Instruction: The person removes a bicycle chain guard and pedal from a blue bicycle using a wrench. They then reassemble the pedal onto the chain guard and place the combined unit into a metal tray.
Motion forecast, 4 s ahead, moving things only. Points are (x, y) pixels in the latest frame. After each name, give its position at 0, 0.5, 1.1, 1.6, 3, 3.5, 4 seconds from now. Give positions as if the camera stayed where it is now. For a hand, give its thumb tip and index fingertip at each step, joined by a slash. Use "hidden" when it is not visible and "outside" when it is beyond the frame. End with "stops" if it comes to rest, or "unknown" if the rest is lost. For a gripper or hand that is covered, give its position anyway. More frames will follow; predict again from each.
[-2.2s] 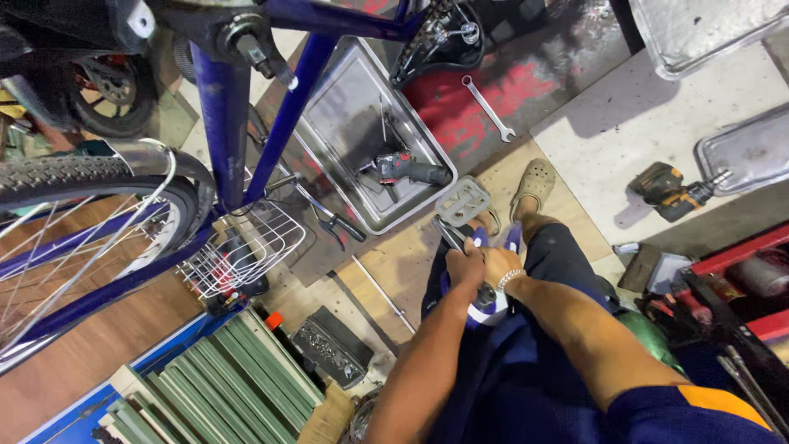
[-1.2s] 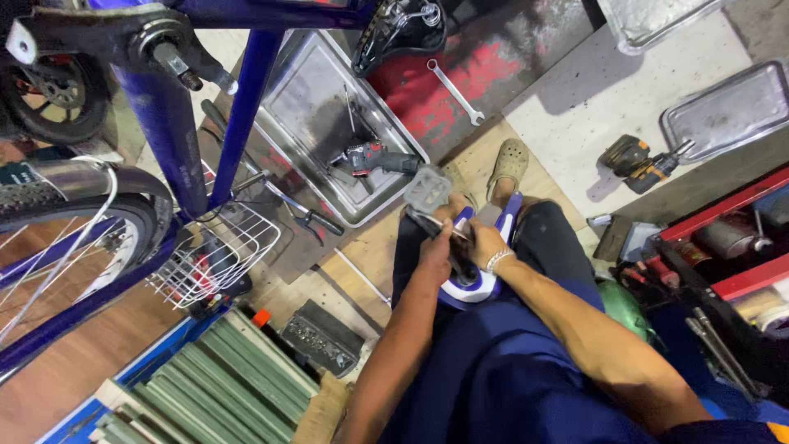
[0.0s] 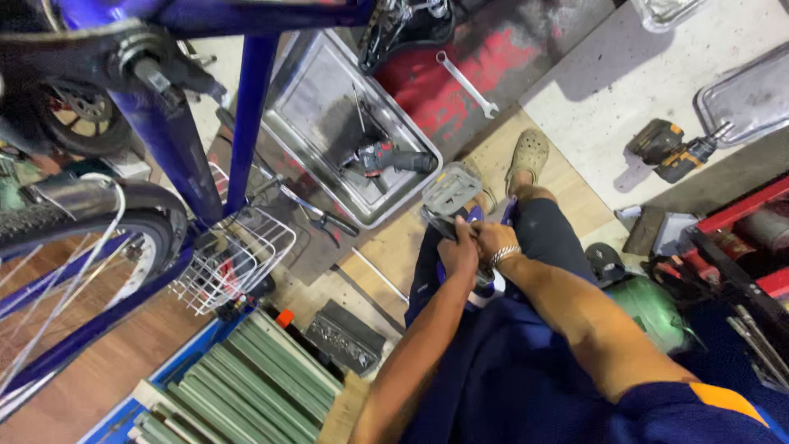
blue and white chain guard with crank and pedal: (483, 281) (475, 225) (472, 257) (484, 269) (555, 418) (561, 366) (446, 313)
silver combination wrench: (454, 223) (476, 205) (463, 205) (489, 233) (521, 436) (494, 402) (460, 224)
left hand: (461, 211)/(476, 235) (491, 205)/(492, 210) (436, 184)/(446, 200) (438, 182)/(468, 200) (473, 399)/(507, 411) (476, 348)/(507, 346) (452, 243)/(450, 240)
right hand: (464, 232)/(463, 220) (472, 214)/(471, 205) (465, 211)/(479, 204) (468, 217)/(471, 252) outside (499, 403)/(491, 385) (486, 254)/(485, 266)

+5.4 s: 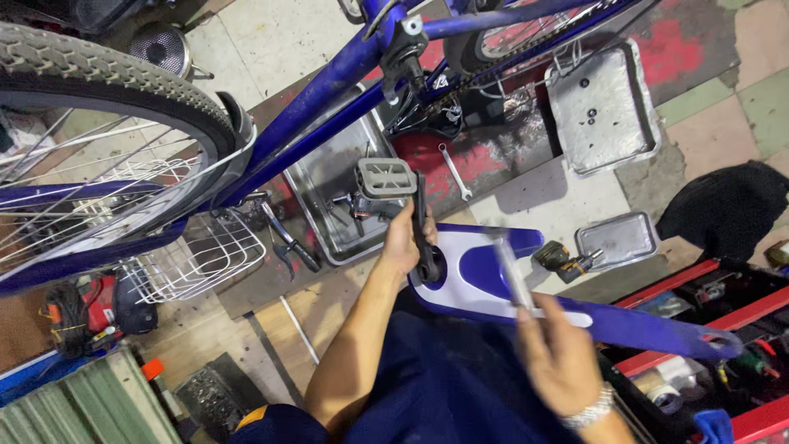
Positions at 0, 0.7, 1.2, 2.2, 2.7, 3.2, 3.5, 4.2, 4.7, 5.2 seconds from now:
blue and white chain guard with crank and pedal: (475, 277) (542, 296) (542, 287) (514, 228) (542, 255) (557, 312) (551, 330) (561, 322) (571, 325) (537, 237)
silver combination wrench: (514, 277) (473, 225) (471, 234) (483, 253) (529, 263) (530, 291) (531, 314) (538, 317) (563, 317) (533, 282)
left hand: (410, 196)/(427, 211) (459, 212)/(475, 229) (470, 220)/(481, 240) (468, 235)/(472, 241) (495, 256)/(501, 261) (506, 274)/(510, 283) (507, 290)/(514, 302) (513, 310)/(478, 312) (560, 356)/(556, 308) (537, 242)/(527, 240)
right hand: (519, 310)/(519, 300) (485, 263)/(488, 256) (468, 260)/(480, 238) (493, 264)/(470, 267) (517, 315)/(504, 294) (628, 329)/(626, 305) (578, 340)/(569, 291) (596, 344)/(584, 291) (590, 320)/(561, 286) (500, 314)/(511, 283)

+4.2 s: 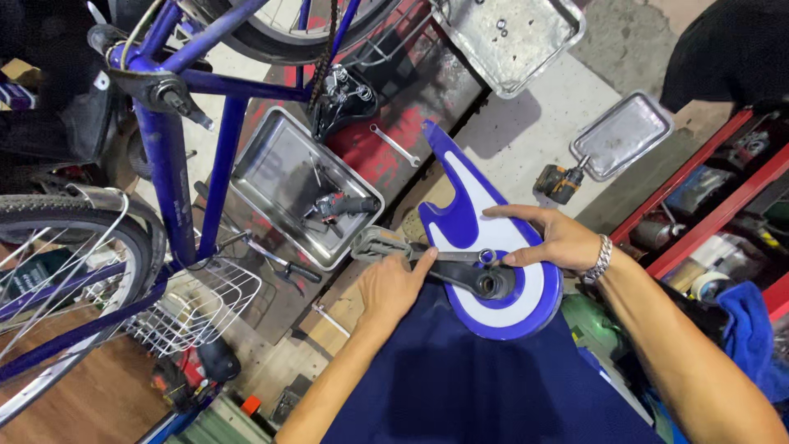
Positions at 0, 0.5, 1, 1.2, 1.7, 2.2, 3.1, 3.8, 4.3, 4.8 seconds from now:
blue and white chain guard with crank and pedal: (481, 253) (494, 252) (456, 178) (469, 185) (445, 205) (465, 212) (461, 197) (499, 218) (442, 211) (439, 225)
silver combination wrench: (456, 257) (478, 247) (461, 223) (456, 215) (436, 246) hidden hidden (499, 260) (440, 256) (431, 242)
left hand: (438, 258)/(412, 271) (484, 286)/(472, 242) (450, 184)/(452, 184) (456, 182)/(454, 182) (433, 166)/(443, 185) (459, 187)/(453, 205) (440, 176)/(438, 191) (473, 302)/(468, 297) (425, 288)/(417, 291) (417, 278)/(416, 280)
right hand: (506, 263)/(486, 215) (509, 240)/(486, 217) (445, 265)/(452, 232) (441, 237)/(436, 228) (420, 257)/(427, 254) (423, 249)/(427, 259) (430, 217)/(442, 235) (474, 260)/(461, 260) (435, 261)/(437, 274) (413, 251)/(420, 256)

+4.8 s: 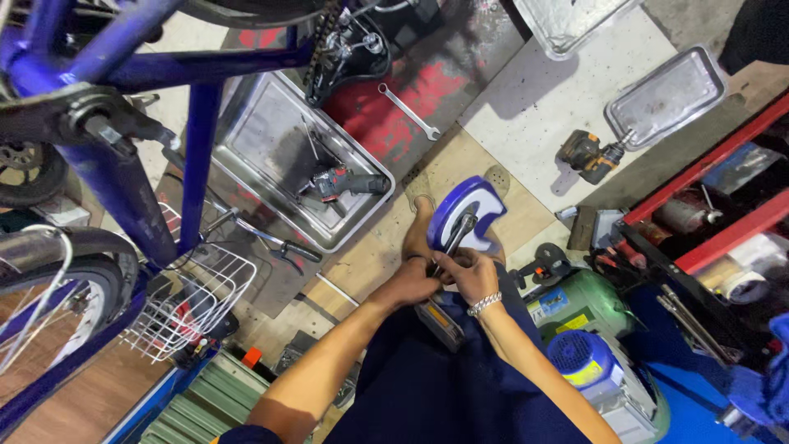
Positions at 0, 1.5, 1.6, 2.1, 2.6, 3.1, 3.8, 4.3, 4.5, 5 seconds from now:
blue and white chain guard with crank and pedal: (465, 222) (407, 182) (412, 179) (462, 159) (481, 173) (488, 156) (476, 165) (491, 162) (487, 163) (517, 205)
silver combination wrench: (454, 242) (396, 215) (405, 204) (451, 188) (477, 192) (487, 182) (475, 186) (481, 201) (481, 203) (481, 250)
long metal socket wrench: hidden (471, 86) (494, 135) (507, 227) hidden hidden outside outside (752, 223) (623, 204)
left hand: (437, 281)/(434, 281) (398, 225)/(400, 244) (402, 219)/(403, 234) (441, 202)/(431, 197) (462, 215)/(458, 203) (460, 203)/(442, 200) (462, 205)/(444, 207) (453, 204)/(439, 216) (459, 204)/(441, 219) (464, 243)/(451, 259)
right hand: (435, 256)/(441, 258) (471, 120)/(477, 119) (502, 184)/(506, 189) (537, 276)/(544, 276) (662, 344)/(664, 339) (643, 357)/(642, 347) (678, 322)/(674, 326) (689, 331)/(661, 340) (639, 276)/(627, 279) (536, 241)/(533, 252)

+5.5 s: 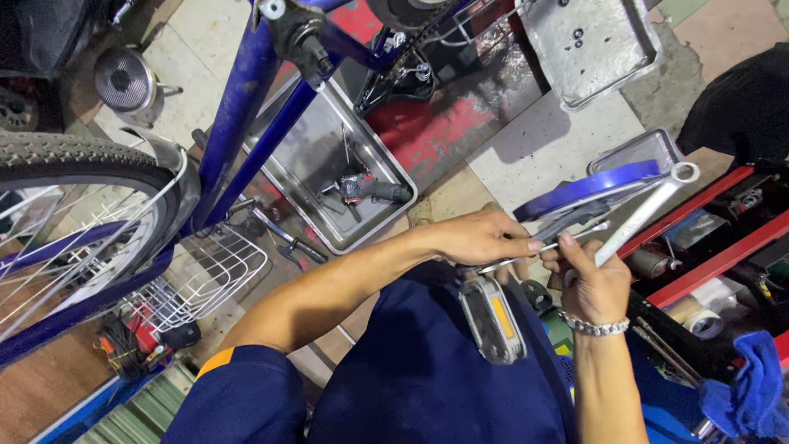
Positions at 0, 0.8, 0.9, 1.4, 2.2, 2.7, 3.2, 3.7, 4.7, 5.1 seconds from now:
blue and white chain guard with crank and pedal: (579, 203) (562, 196) (557, 194) (549, 178) (531, 185) (548, 171) (547, 193) (545, 168) (438, 185) (449, 204)
silver combination wrench: (549, 247) (546, 264) (563, 251) (522, 227) (530, 214) (534, 207) (520, 213) (530, 220) (581, 220) (602, 220)
long metal socket wrench: (641, 217) (642, 223) (629, 215) (565, 253) (683, 260) (615, 253) (555, 246) (586, 272) (479, 145) hidden
left hand: (536, 247)/(524, 268) (525, 245)/(527, 255) (523, 251)/(525, 253) (510, 238)/(498, 238) (508, 220)/(512, 205) (514, 219)/(486, 217) (509, 227)/(500, 229) (498, 217)/(491, 221) (429, 237)/(428, 236) (440, 249)/(437, 254)
right hand: (566, 238)/(587, 264) (555, 255)/(576, 289) (549, 246)/(569, 282) (578, 301)/(577, 300) (607, 299)/(597, 310) (606, 307)/(611, 322) (557, 281)/(551, 294) (554, 301)/(541, 312) (474, 147)/(479, 155) (494, 171)/(496, 168)

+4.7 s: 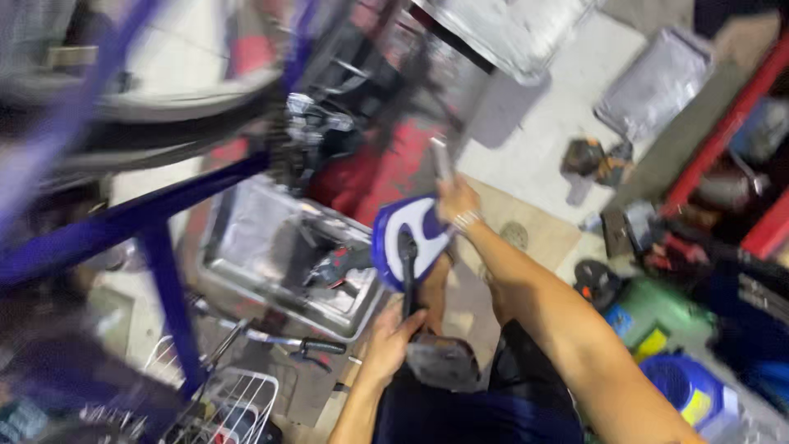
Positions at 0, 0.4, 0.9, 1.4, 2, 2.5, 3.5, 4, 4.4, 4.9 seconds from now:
blue and white chain guard with crank and pedal: (411, 244) (437, 251) (494, 201) (502, 190) (555, 229) (538, 245) (591, 149) (761, 341) outside outside
silver combination wrench: (607, 197) (635, 186) (642, 184) (643, 191) (734, 396) outside outside outside outside outside
left hand: (424, 314)/(425, 309) (447, 312)/(447, 316) (496, 255)/(504, 274) (507, 235)/(512, 248) (526, 251)/(544, 259) (532, 246)/(556, 265) (693, 316)/(695, 293) outside outside outside
right hand: (436, 174)/(448, 177) (476, 183)/(478, 176) (616, 205)/(622, 208) (616, 208)/(622, 217) (702, 389)/(678, 413) (738, 408)/(713, 438) outside/(745, 427) outside outside outside

